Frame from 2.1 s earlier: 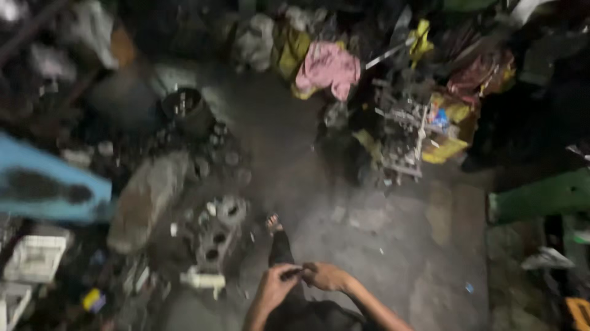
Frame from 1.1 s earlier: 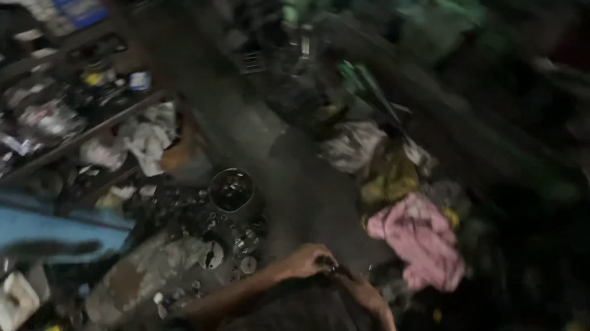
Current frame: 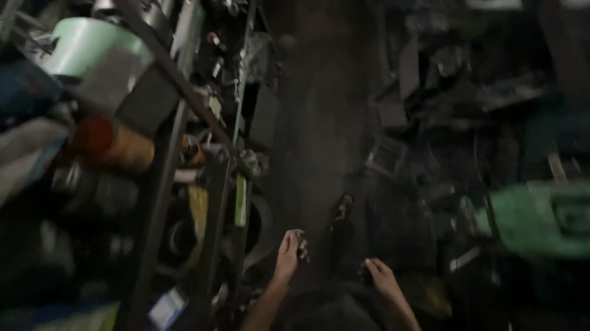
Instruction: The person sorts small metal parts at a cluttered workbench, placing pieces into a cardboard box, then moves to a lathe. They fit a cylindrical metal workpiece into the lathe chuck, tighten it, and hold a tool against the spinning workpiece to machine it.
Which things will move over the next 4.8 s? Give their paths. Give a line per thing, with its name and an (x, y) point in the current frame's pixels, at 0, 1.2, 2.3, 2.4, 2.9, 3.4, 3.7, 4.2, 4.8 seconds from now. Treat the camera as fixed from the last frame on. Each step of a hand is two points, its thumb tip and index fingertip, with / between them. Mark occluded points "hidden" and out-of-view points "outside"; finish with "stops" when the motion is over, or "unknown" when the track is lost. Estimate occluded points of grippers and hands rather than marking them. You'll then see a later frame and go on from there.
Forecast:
small cylindrical metal sleeve (valve guide): (299, 237) hidden outside outside (312, 39) (370, 124) (379, 190) outside outside
thin-stemmed engine valve: (363, 270) (274, 43) outside outside (302, 42) (361, 121) (366, 188) outside outside
left hand: (294, 233)/(304, 233) (199, 10)/(189, 14) outside outside (311, 35)/(306, 36) (378, 125)/(365, 127) (382, 189)/(377, 194) outside outside
right hand: (366, 257)/(360, 265) (272, 38)/(273, 44) outside outside (299, 37)/(297, 40) (354, 115)/(354, 122) (359, 182)/(360, 189) outside outside

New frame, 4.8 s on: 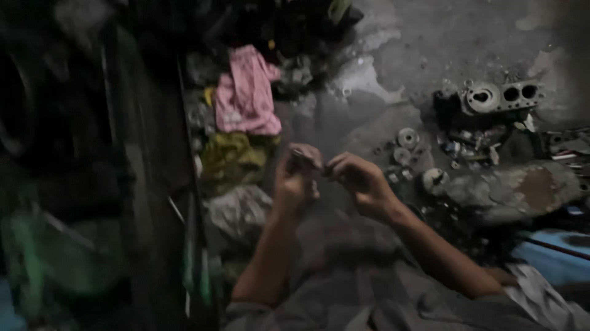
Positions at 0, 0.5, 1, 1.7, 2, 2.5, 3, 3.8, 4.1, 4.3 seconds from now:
small cylindrical metal sleeve (valve guide): (302, 154) (451, 12) outside outside outside outside outside outside outside outside
thin-stemmed engine valve: (324, 168) outside outside outside outside outside outside outside outside outside
left hand: (306, 155)/(307, 155) (506, 28)/(526, 14) outside outside outside outside outside outside outside outside
right hand: (339, 185)/(337, 174) (433, 23)/(446, 11) outside outside outside outside outside outside outside outside

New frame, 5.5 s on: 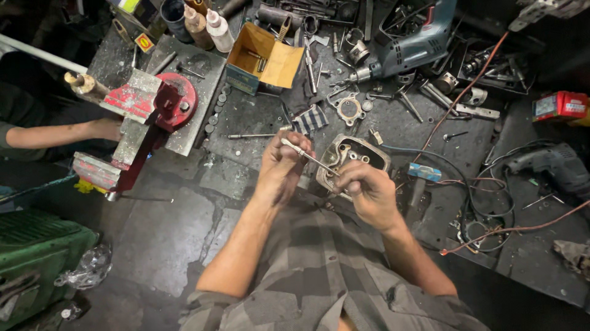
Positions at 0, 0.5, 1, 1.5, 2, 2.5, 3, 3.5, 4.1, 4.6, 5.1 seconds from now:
small cylindrical metal sleeve (valve guide): (292, 147) (319, 174) (319, 182) (321, 183) (317, 185) (314, 184) (289, 175) (297, 206) (280, 182) (273, 171) (279, 167)
thin-stemmed engine valve: (323, 165) (329, 186) (330, 189) (330, 193) (328, 192) (326, 192) (321, 180) (304, 165) (291, 153) (298, 178) (300, 172)
left hand: (309, 161)/(305, 150) (317, 174)/(321, 164) (317, 177)/(320, 173) (319, 183)/(323, 179) (303, 191)/(315, 182) (298, 191)/(313, 183) (301, 177)/(297, 169) (306, 213)/(304, 192) (279, 200)/(285, 195) (274, 174)/(272, 166) (285, 170)/(281, 161)
right hand: (349, 185)/(342, 182) (335, 197)/(345, 172) (349, 172)/(341, 167) (333, 202)/(341, 168) (332, 210)/(342, 179) (329, 206)/(340, 180) (326, 190)/(333, 171) (294, 193)/(296, 176) (294, 163)/(294, 156) (306, 183)/(301, 178) (309, 181)/(306, 171)

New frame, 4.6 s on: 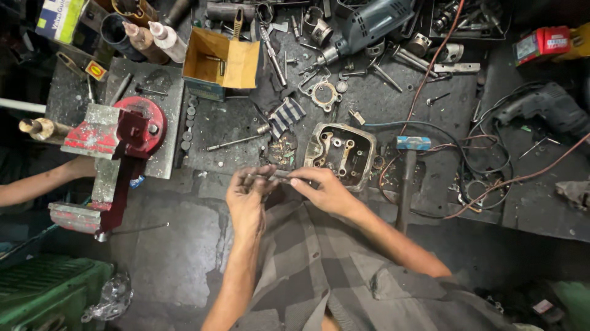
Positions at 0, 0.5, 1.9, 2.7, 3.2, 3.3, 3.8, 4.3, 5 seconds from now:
small cylindrical metal sleeve (valve guide): (258, 177) (263, 171) (247, 242) (213, 205) (203, 182) (205, 175) (276, 149) outside outside
yellow-handled file: (238, 21) (238, 21) (238, 21) (238, 21) (269, 8) (306, 3) (358, 263) outside outside
left hand: (259, 179)/(256, 171) (270, 173)/(264, 165) (255, 249)/(248, 220) (229, 195)/(221, 204) (219, 175)/(208, 184) (223, 169)/(210, 177) (270, 146)/(270, 159) outside outside
right hand: (293, 182)/(288, 177) (295, 181)/(290, 171) (251, 207)/(251, 194) (274, 31)/(276, 27) (286, 20)/(279, 18) (326, 18)/(323, 6) (367, 256)/(376, 256) outside outside

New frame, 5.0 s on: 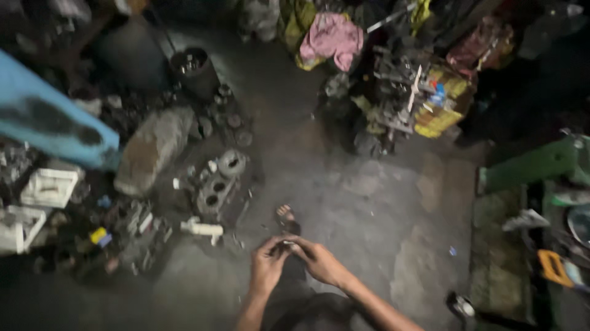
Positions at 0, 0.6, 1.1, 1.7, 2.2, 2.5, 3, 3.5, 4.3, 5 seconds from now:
small cylindrical metal sleeve (valve guide): (286, 243) (308, 83) outside outside outside outside outside outside outside outside
yellow-handled file: (269, 214) (299, 73) (277, 4) outside outside outside outside outside outside outside
left hand: (291, 244)/(291, 236) (309, 86)/(313, 84) outside outside outside outside outside outside outside outside
right hand: (294, 247)/(287, 238) (311, 86)/(308, 78) (292, 15)/(286, 8) outside outside outside outside outside outside outside

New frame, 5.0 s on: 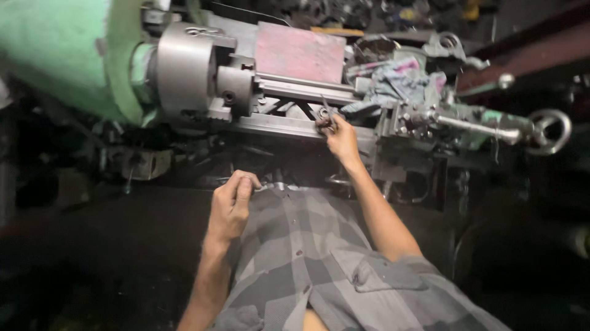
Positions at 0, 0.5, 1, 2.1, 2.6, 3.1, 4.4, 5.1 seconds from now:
small cylindrical metal sleeve (valve guide): (257, 188) hidden hidden (294, 168) (308, 151) (298, 122) (271, 94) (270, 95)
yellow-handled file: (328, 110) (347, 115) (341, 117) stops
T-shaped metal chuck key: hidden hidden hidden hidden (258, 169) (234, 112) (240, 123) (229, 111)
left hand: (248, 176)/(256, 183) (274, 156)/(271, 158) (281, 166)/(283, 162) (239, 173)/(240, 164) (242, 175)/(247, 163) (214, 121)/(230, 104) (235, 131)/(235, 109) (238, 138)/(220, 100)
right hand: (323, 128)/(322, 121) (342, 122)/(351, 110) (344, 125)/(351, 114) (300, 165)/(294, 170) (309, 158)/(307, 150) (298, 121)/(299, 117) (270, 99)/(271, 93) (273, 103)/(273, 93)

